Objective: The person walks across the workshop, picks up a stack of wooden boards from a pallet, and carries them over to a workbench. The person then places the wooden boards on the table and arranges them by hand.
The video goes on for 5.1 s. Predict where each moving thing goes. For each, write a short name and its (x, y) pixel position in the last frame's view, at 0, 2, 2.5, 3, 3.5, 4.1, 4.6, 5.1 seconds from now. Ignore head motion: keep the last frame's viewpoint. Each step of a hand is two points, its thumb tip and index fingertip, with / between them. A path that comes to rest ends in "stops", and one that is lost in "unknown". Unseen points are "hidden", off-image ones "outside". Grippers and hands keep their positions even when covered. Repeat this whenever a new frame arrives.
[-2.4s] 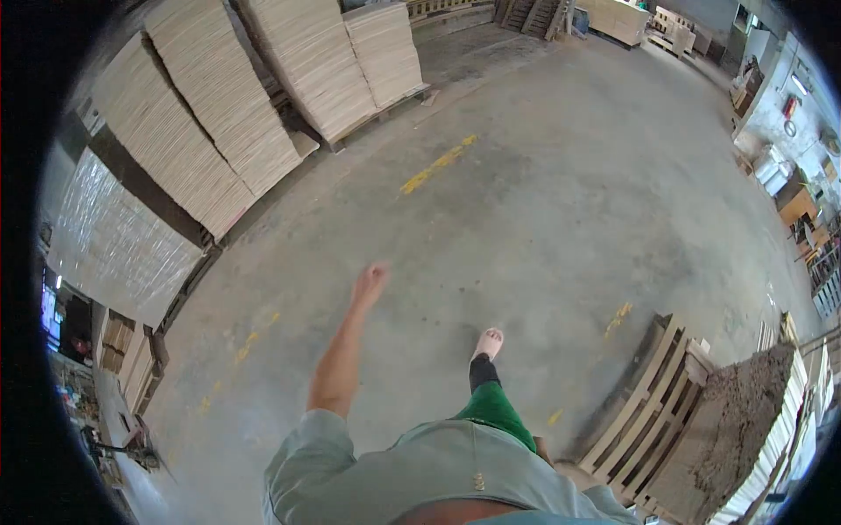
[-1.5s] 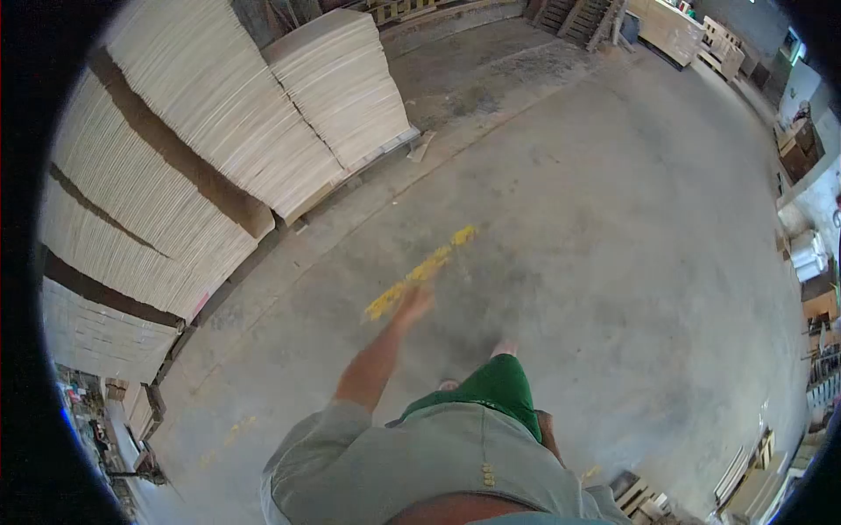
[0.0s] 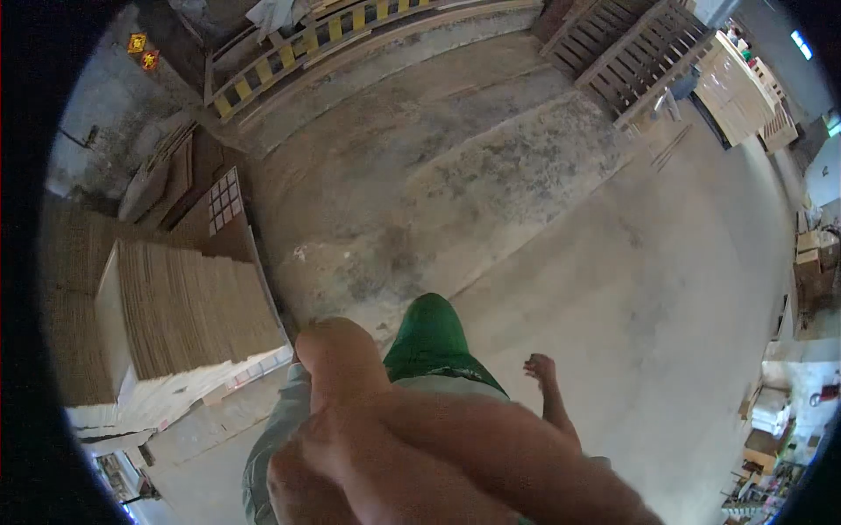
right hand: (535, 355)/(529, 356) outside outside outside outside (484, 18)/(484, 19) (424, 76)/(419, 85) (470, 141)/(468, 141)

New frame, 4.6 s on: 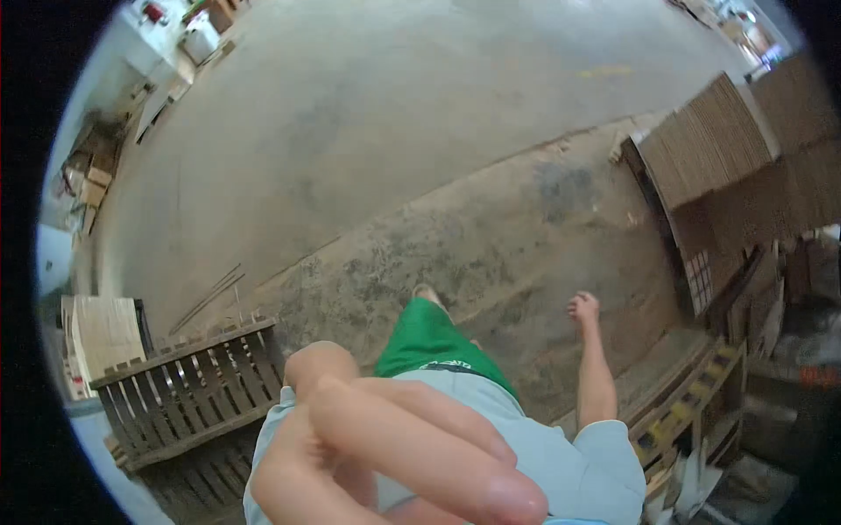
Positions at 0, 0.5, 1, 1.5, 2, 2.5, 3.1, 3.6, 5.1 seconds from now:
left hand: outside outside outside outside outside (321, 6)/(320, 10) outside outside outside
right hand: (576, 299)/(577, 293) (511, 235)/(511, 240) (482, 76)/(482, 79) (441, 42)/(444, 46) outside/(409, 2) outside outside outside outside

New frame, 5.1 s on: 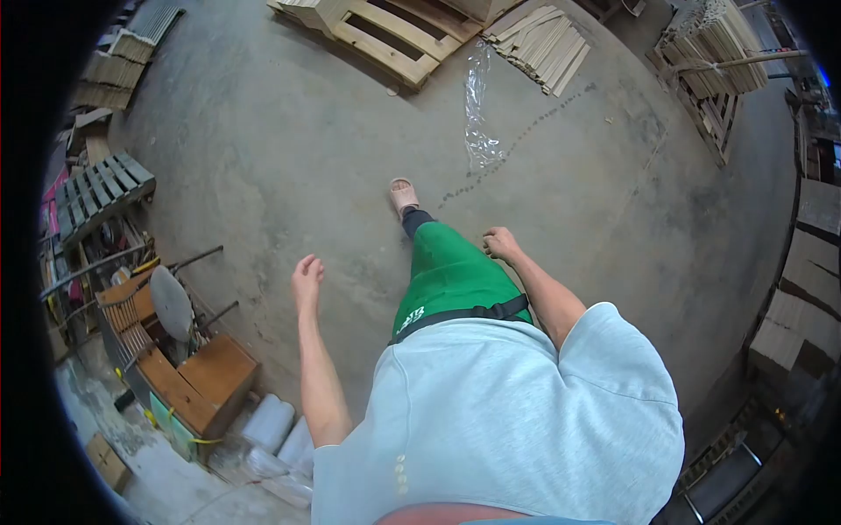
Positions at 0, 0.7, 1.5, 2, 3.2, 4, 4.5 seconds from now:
left hand: (317, 261)/(314, 255) (260, 230)/(264, 233) (223, 98)/(227, 100) (216, 68)/(221, 70) (207, 88)/(211, 90) (208, 87)/(213, 89) (219, 68)/(224, 71)
right hand: (484, 240)/(481, 240) (372, 114)/(375, 115) (340, 97)/(342, 98) (311, 98)/(314, 101) (278, 90)/(285, 92) (279, 91)/(285, 94) (303, 91)/(307, 94)

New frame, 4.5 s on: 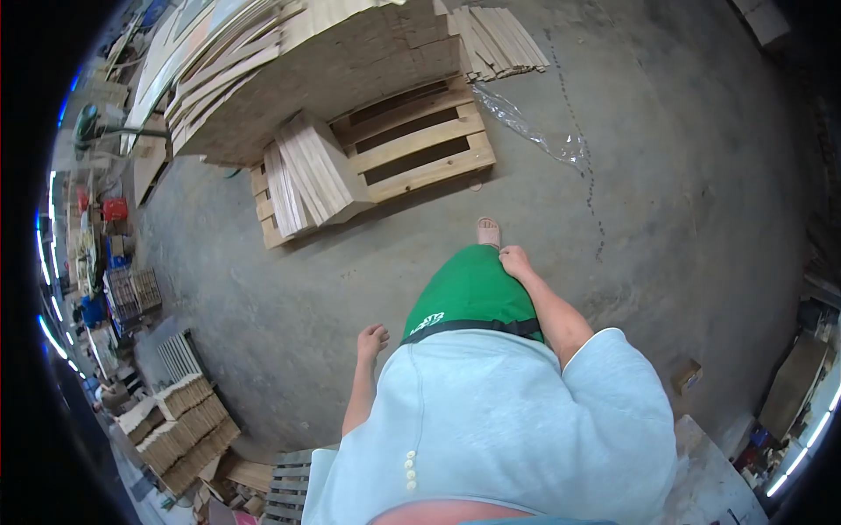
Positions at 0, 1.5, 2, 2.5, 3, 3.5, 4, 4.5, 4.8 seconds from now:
left hand: (382, 329)/(382, 326) (374, 326)/(376, 328) (353, 361)/(351, 360) (289, 278)/(298, 281) (296, 204)/(306, 210) (272, 242)/(277, 249) (271, 215)/(275, 215) (277, 199)/(280, 195) (279, 199)/(280, 194)
right hand: (501, 257)/(500, 254) (476, 251)/(481, 255) (399, 273)/(399, 275) (366, 216)/(374, 221) (356, 167)/(363, 173) (283, 208)/(288, 207) (295, 194)/(306, 192) stops

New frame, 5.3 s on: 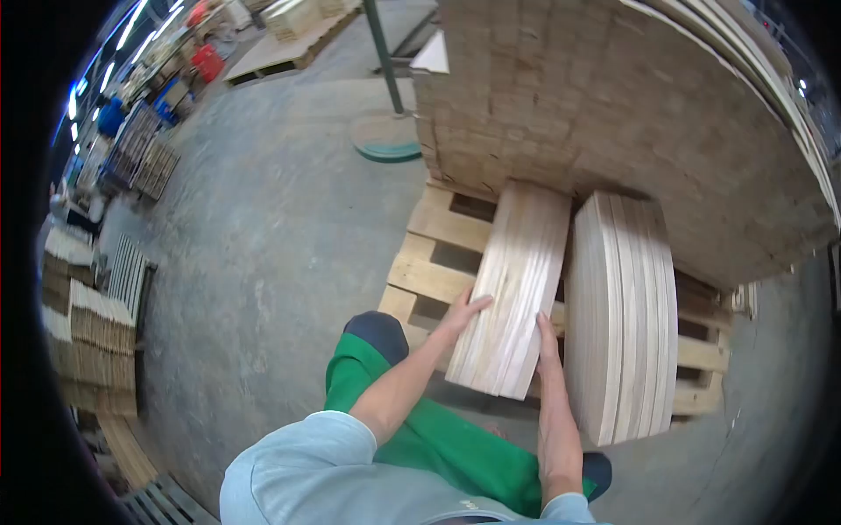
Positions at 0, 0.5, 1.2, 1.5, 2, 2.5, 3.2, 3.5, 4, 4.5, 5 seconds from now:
narrow stack of pale wooden boards: (513, 289) (519, 298) (524, 300) (520, 301) (507, 309) (524, 398) (522, 355) (504, 302) stops
left hand: (491, 298)/(481, 285) (489, 294)/(492, 293) (483, 282)/(500, 289) (482, 285)/(496, 290) (464, 298)/(480, 305) (299, 429)/(390, 391) (449, 346)/(474, 344) (464, 286)/(476, 291) stops
right hand: (539, 314)/(533, 306) (549, 310)/(533, 307) (565, 307)/(545, 297) (560, 305)/(542, 296) (551, 322)/(535, 308) (636, 455)/(580, 388) (583, 371)/(552, 347) (547, 305)/(528, 293) stops

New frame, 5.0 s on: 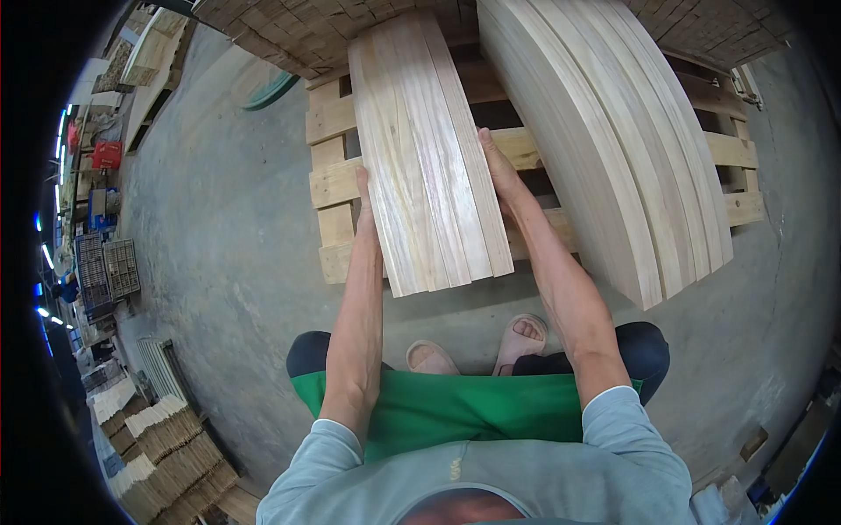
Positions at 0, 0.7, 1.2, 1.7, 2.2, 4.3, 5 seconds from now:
narrow stack of pale wooden boards: (428, 157) (367, 215) hidden hidden hidden hidden hidden
right hand: (483, 129)/(455, 135) (510, 221)/(484, 184) unknown

